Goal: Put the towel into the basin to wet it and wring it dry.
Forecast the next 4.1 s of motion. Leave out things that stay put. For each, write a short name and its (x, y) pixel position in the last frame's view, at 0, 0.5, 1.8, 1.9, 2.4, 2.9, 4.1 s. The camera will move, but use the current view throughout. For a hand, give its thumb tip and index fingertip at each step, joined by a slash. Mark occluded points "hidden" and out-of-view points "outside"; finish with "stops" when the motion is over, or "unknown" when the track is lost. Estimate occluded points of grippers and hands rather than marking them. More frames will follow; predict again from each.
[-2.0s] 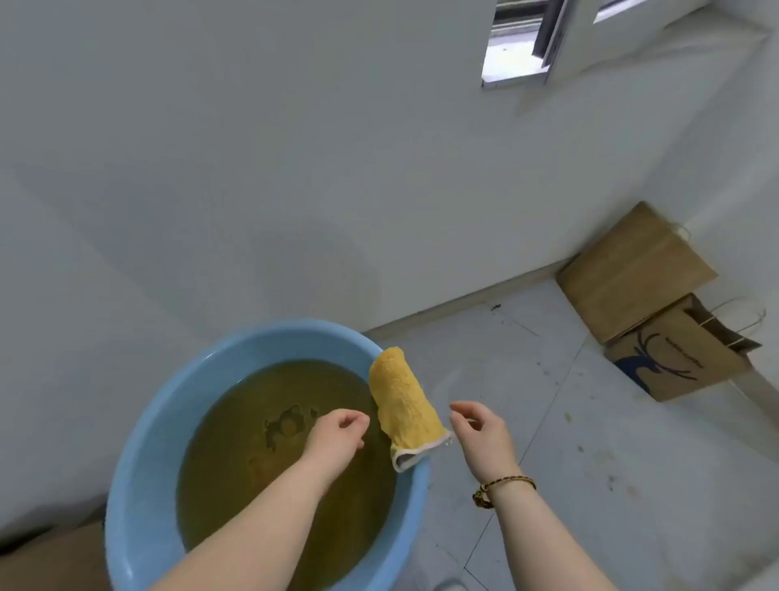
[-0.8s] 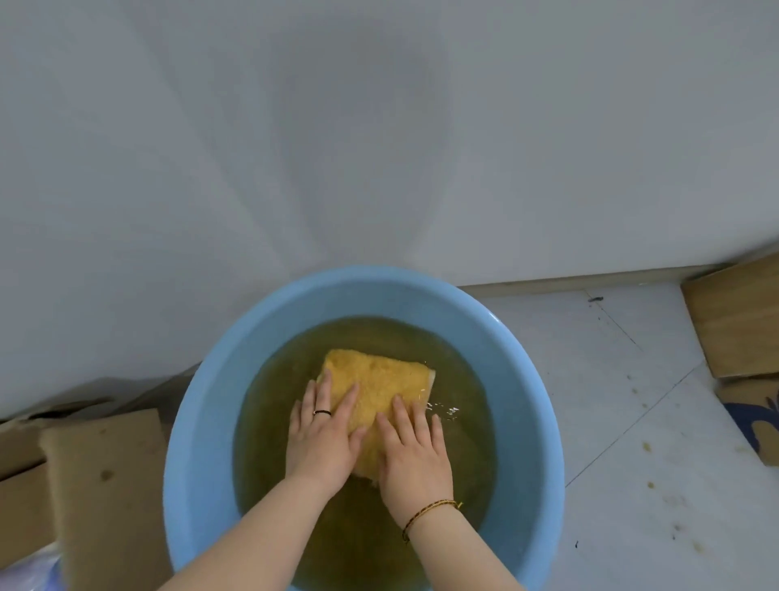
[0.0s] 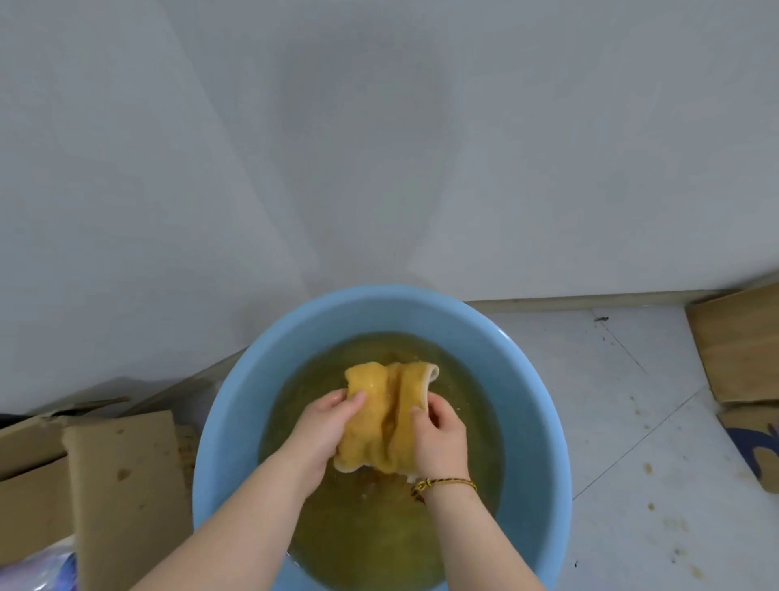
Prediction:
yellow towel with white trim: (386, 417) (404, 372) (373, 397) (374, 402) (382, 471) (421, 437) (409, 400)
left hand: (366, 385)/(369, 385) (374, 334)/(402, 330) (399, 357)/(411, 376) (385, 382)/(423, 334) (430, 535)/(416, 468) (389, 451)/(418, 406) (436, 396)/(453, 379)
right hand: (412, 398)/(401, 388) (384, 415)/(452, 343) (368, 403)/(370, 385) (384, 425)/(390, 404) (415, 451)/(406, 402) (408, 461)/(422, 460) (362, 478)/(389, 477)

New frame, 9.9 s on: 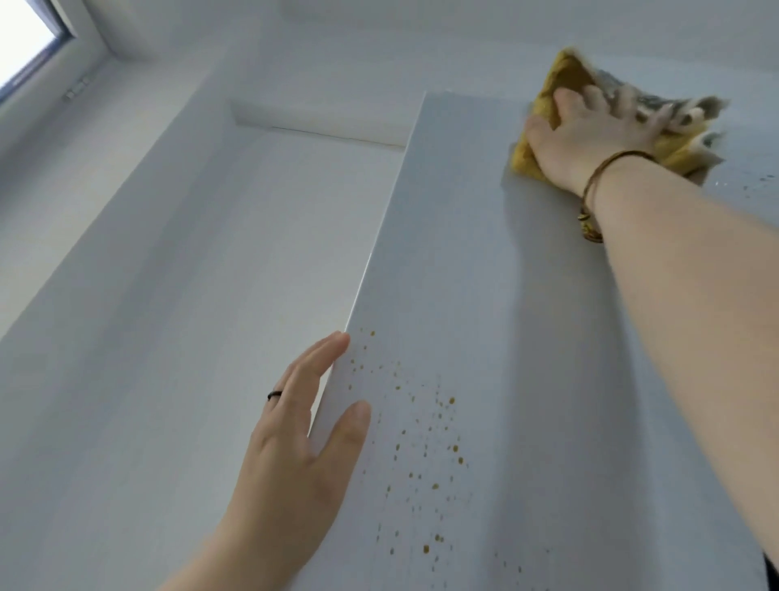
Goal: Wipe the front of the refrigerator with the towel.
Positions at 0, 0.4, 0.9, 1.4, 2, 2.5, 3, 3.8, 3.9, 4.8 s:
yellow towel with white trim: (615, 134) (576, 133) (475, 161) (472, 195) (597, 185) (706, 228) (750, 195) outside outside outside
left hand: (365, 423)/(363, 328) (363, 431)/(365, 342) (365, 434)/(369, 355) (371, 429)/(369, 348) (587, 427)/(529, 364) (657, 406)/(545, 371) (651, 418)/(536, 372) (693, 443)/(552, 353) (666, 433)/(540, 366) (756, 445)/(609, 360)
right hand: (535, 113)/(558, 94) (497, 136)/(509, 99) (403, 171)/(400, 130) (409, 224)/(398, 172) (530, 201)/(521, 152) (643, 246)/(613, 191) (671, 183)/(672, 146) (726, 230)/(708, 178) outside outside

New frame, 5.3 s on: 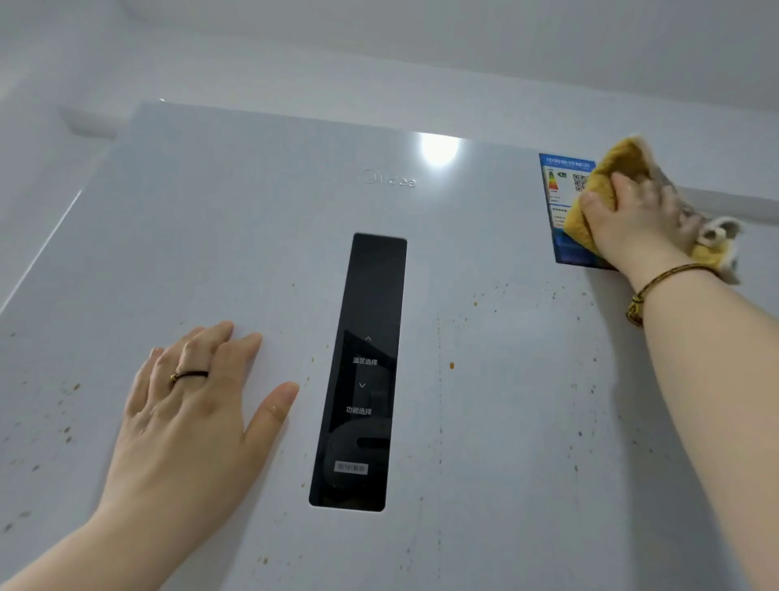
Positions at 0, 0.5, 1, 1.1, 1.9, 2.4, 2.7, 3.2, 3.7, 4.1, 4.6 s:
yellow towel with white trim: (648, 217) (575, 260) (545, 374) (562, 336) (518, 345) (428, 269) (307, 388) (278, 375) (209, 372) (227, 333) (238, 322)
left hand: (286, 377)/(252, 348) (298, 390)/(249, 349) (298, 398)/(252, 346) (293, 398)/(250, 345) (266, 402)/(253, 344) (116, 415)/(117, 347) outside outside outside outside outside
right hand: (581, 189)/(605, 169) (506, 270)/(502, 217) (479, 404)/(463, 336) (491, 367)/(475, 294) (422, 339)/(446, 279) (338, 262)/(359, 211) (226, 441)/(235, 368) (175, 428)/(205, 354) (106, 420)/(140, 362) (71, 367)/(135, 292) (92, 335)/(160, 251)

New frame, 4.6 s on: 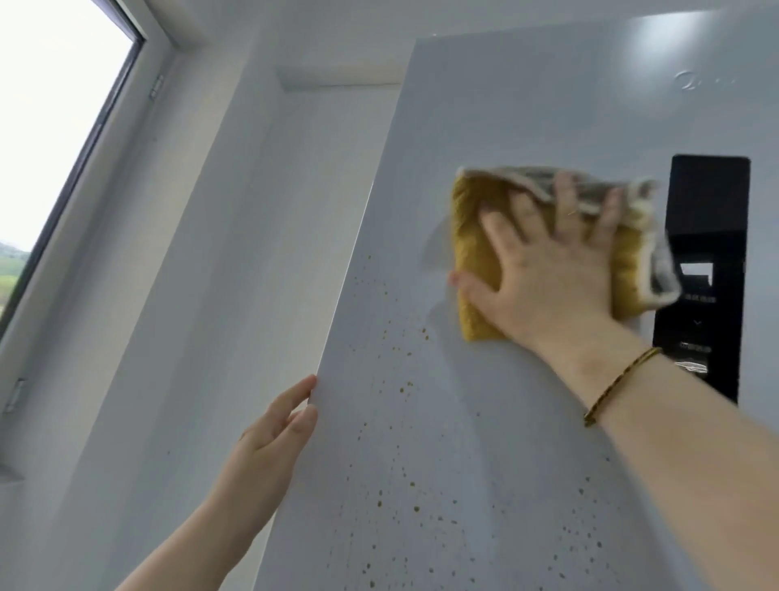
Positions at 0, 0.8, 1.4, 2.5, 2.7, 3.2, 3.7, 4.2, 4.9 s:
yellow towel with white trim: (560, 252) (439, 246) (496, 284) (630, 396) (635, 459) (745, 505) outside outside outside
left hand: (310, 397)/(324, 366) (283, 425)/(320, 412) (293, 427)/(324, 412) (435, 474)/(405, 416) (439, 477)/(410, 418) (602, 519)/(513, 394) (666, 503)/(551, 382) outside/(600, 376) outside/(622, 382)
right hand: (445, 260)/(475, 187) (370, 260)/(369, 212) (415, 291)/(422, 248) (531, 419)/(528, 352) (550, 485)/(524, 410) (655, 532)/(626, 443) outside outside outside

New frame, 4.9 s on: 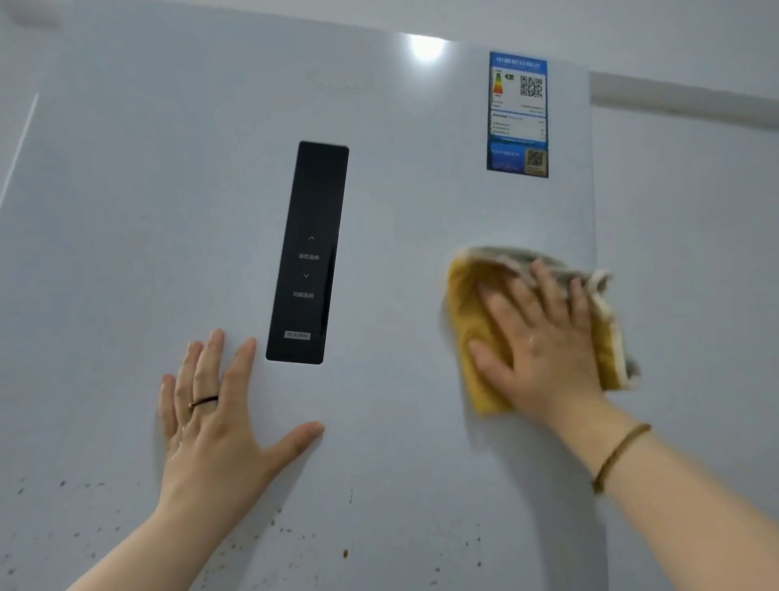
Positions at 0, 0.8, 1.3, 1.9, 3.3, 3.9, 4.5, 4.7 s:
yellow towel with white trim: (539, 331) (572, 329) (571, 451) (530, 547) outside (215, 561) (204, 439) (234, 355)
left hand: (333, 419)/(258, 331) (316, 419)/(266, 345) (318, 428)/(267, 346) (293, 454)/(259, 375) outside outside outside outside
right hand: (464, 329)/(481, 282) (508, 319)/(532, 273) (498, 445)/(511, 384) (459, 553)/(461, 476) outside/(221, 543) (141, 587)/(144, 510) (139, 477)/(146, 405) (146, 377)/(186, 318)

